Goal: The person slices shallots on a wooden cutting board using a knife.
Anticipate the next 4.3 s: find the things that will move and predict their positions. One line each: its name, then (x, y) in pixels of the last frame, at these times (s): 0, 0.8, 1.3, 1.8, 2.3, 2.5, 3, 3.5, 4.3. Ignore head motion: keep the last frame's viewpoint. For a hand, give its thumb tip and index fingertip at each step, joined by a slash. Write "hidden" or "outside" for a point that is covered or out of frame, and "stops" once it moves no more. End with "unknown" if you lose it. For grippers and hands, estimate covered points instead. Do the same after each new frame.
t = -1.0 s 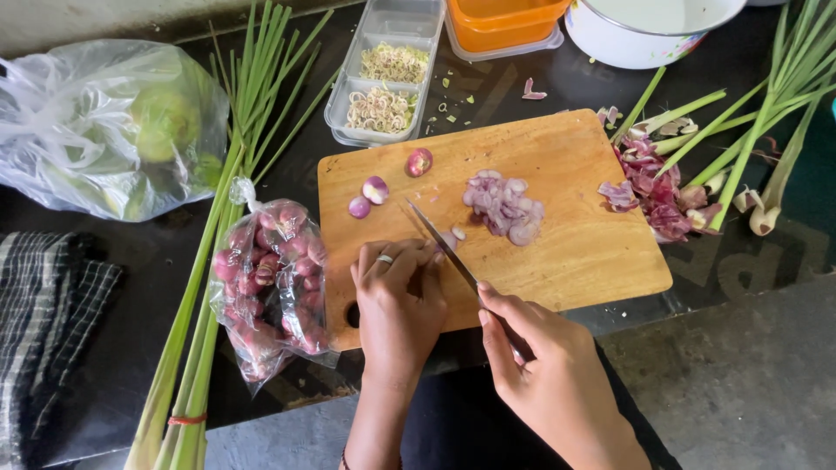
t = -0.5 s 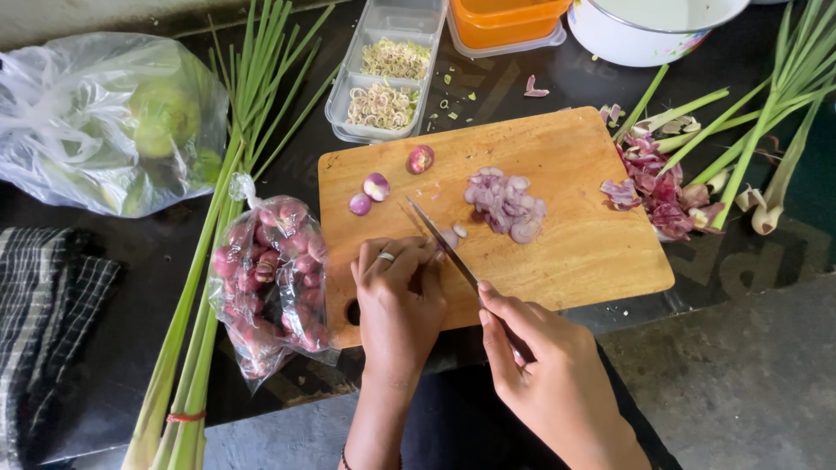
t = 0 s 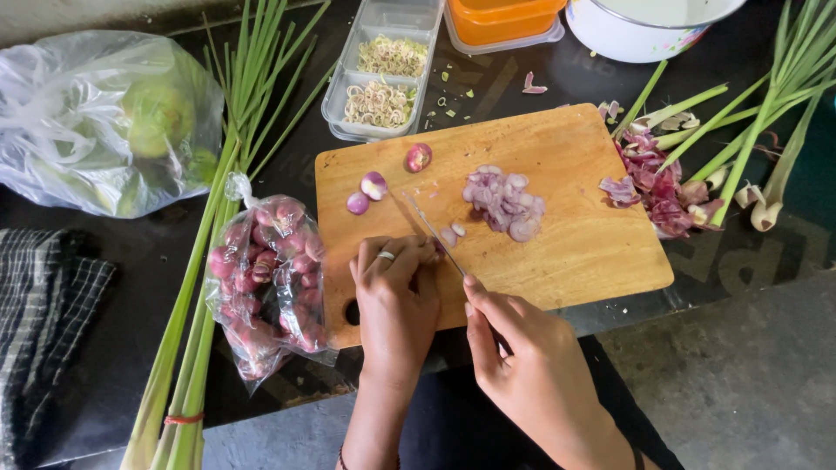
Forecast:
small kitchen knife: (458, 268) (454, 264) (456, 269) (447, 260) (450, 258) (451, 260) (476, 268) (469, 277) (461, 273)
right hand: (473, 319)/(468, 278) (467, 312)/(462, 274) (471, 324)/(466, 283) (466, 313)/(456, 273) (467, 310)/(458, 277) (467, 309)/(458, 275) (494, 315)/(491, 277) (483, 321)/(480, 287) (474, 322)/(469, 280)

